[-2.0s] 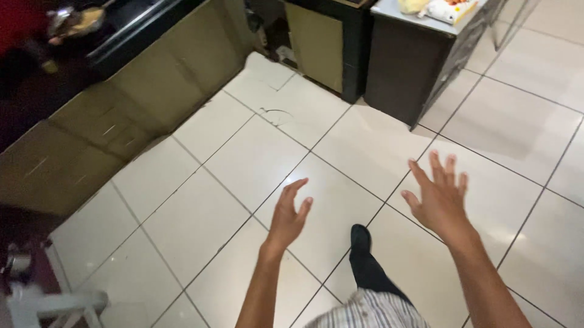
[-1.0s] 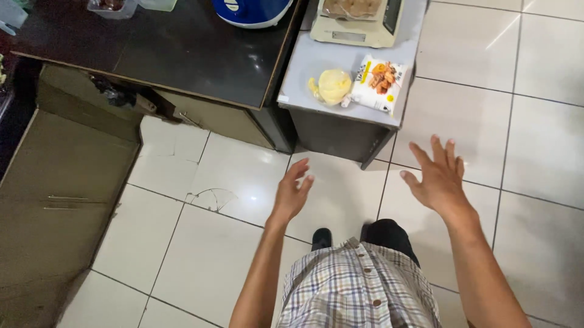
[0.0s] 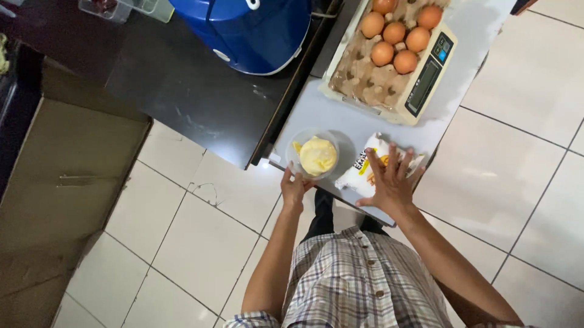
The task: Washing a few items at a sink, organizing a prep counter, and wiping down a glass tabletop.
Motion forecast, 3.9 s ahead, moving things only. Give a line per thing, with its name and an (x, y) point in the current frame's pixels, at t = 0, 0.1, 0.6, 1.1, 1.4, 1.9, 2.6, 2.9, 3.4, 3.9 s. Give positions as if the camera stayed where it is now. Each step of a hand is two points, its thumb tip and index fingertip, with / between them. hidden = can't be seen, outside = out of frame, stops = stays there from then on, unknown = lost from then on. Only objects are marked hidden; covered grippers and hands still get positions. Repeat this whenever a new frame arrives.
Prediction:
clear round bowl of butter: (316, 154) (306, 148) (300, 121) (297, 120) (295, 121) (295, 118) (288, 119) stops
white Hana Emas flour bag: (376, 169) (376, 168) (334, 143) (330, 143) (328, 141) (323, 143) stops
cardboard egg tray with seven eggs: (387, 50) (387, 50) (387, 50) (387, 50) (387, 50) (387, 50) (394, 48) (385, 56) (396, 97) (264, 142)
left hand: (301, 173)/(294, 162) (294, 166)/(288, 156) (284, 143)/(279, 136) (297, 150)/(305, 155) (295, 153)/(298, 153) (285, 140)/(280, 128) (336, 85)/(337, 81) (353, 76)/(352, 79) (345, 135)/(350, 120) (227, 188)/(231, 173)
right hand: (359, 210)/(367, 153) (357, 203)/(366, 149) (327, 173)/(340, 129) (324, 166)/(338, 135) (307, 174)/(332, 130) (365, 190)/(386, 166) (401, 111)/(399, 109) (411, 82)/(394, 92) (417, 148)/(406, 141) (293, 171)/(297, 174)

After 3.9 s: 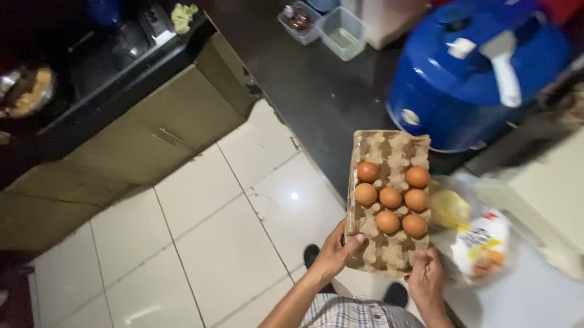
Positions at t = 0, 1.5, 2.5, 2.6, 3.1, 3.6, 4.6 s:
cardboard egg tray with seven eggs: (390, 202) (342, 68) (245, 9) (248, 12) (270, 17) (297, 27) (294, 15)
clear rectangular container with chocolate: (300, 22) (300, 22) (306, 29) (303, 29) (308, 67) (322, 86) (338, 117)
left hand: (361, 236)/(359, 221) (316, 95)/(326, 95) (228, 40)/(235, 40) (233, 43)/(239, 44) (263, 51)/(266, 51) (307, 68)/(304, 68) (315, 69)/(315, 76)
right hand: (420, 251)/(413, 252) (348, 110)/(357, 115) (316, 53)/(318, 59) (313, 55)/(315, 61) (314, 98)/(315, 106) (322, 118)/(323, 123) (326, 149)/(328, 151)

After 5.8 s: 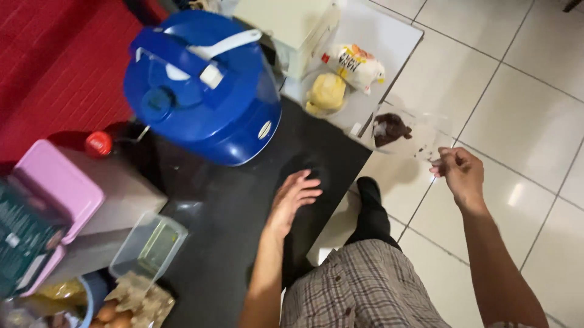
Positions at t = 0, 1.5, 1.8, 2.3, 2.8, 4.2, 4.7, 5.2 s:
clear rectangular container with chocolate: (406, 137) (362, 108) (352, 116) (363, 103) stops
left hand: (300, 179)/(308, 173) (314, 123)/(319, 121) (315, 141)/(310, 141) (323, 159)/(322, 154) (338, 144)/(311, 125) outside outside outside
right hand: (447, 152)/(439, 154) (389, 94)/(386, 98) (374, 92)/(370, 102) (378, 73)/(373, 62) (288, 134)/(270, 166) (254, 172)/(249, 168) (213, 282)/(217, 273) (222, 322)/(223, 308)

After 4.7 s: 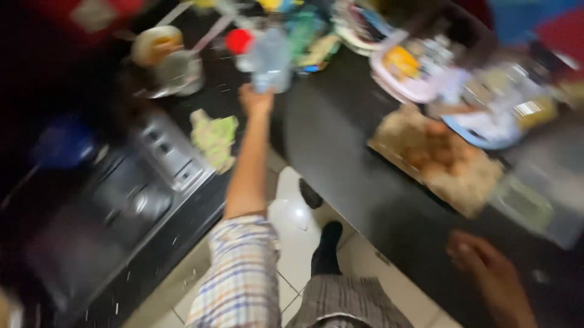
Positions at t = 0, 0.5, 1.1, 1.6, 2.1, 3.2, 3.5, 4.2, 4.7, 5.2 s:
translucent plastic measuring jug: (269, 59) (242, 66) outside outside outside outside hidden hidden outside outside
left hand: (271, 87)/(253, 86) (245, 98)/(237, 100) outside outside outside outside unknown
right hand: (464, 244)/(455, 237) (446, 264)/(439, 252) outside outside outside outside unknown

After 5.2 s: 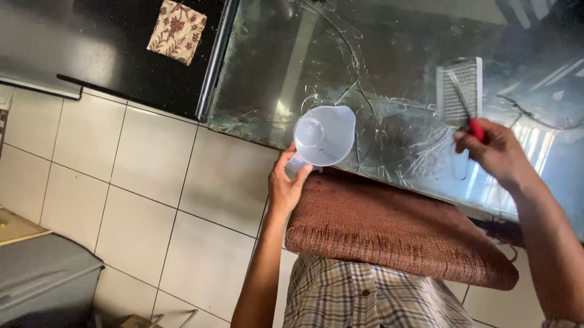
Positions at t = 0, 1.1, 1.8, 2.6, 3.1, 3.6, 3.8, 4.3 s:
translucent plastic measuring jug: (324, 137) (306, 143) (175, 112) (146, 114) (162, 74) (205, 90) (227, 98) (255, 126)
small metal grater and red-handled knife: (462, 96) (304, 144) (185, 115) (163, 123) (182, 87) (223, 103) (243, 110) (261, 144)
green and white cloth: outside outside outside outside (369, 63) (382, 152) (506, 152) (574, 179)
left hand: (310, 166)/(299, 155) (294, 174)/(286, 162) (171, 143)/(172, 137) (147, 138)/(145, 130) (157, 106)/(156, 94) (192, 120)/(192, 106) (213, 129)/(214, 113) (240, 162)/(239, 147)
right hand: (458, 141)/(455, 141) (329, 147)/(319, 132) (241, 95)/(238, 85) outside (380, 77)/(386, 72) (425, 147)/(423, 146) (557, 159)/(548, 161) (557, 170)/outside

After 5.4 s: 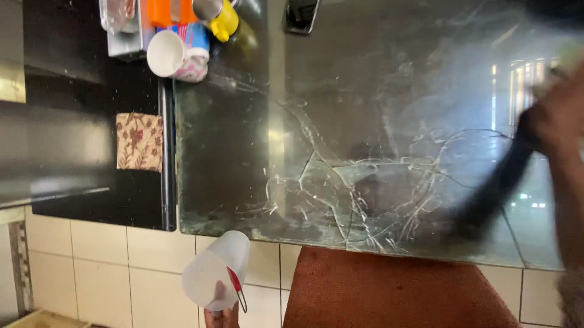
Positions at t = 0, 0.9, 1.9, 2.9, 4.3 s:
translucent plastic measuring jug: (216, 272) (262, 253) (263, 242) (242, 247) (185, 237)
small metal grater and red-handled knife: (234, 279) (271, 250) (269, 239) (247, 243) (188, 234)
green and white cloth: hidden hidden (330, 164) (385, 106) (61, 222)
left hand: (228, 297)/(220, 282) (262, 280)/(260, 273) (262, 265)/(258, 256) (239, 271)/(238, 263) (186, 261)/(186, 256)

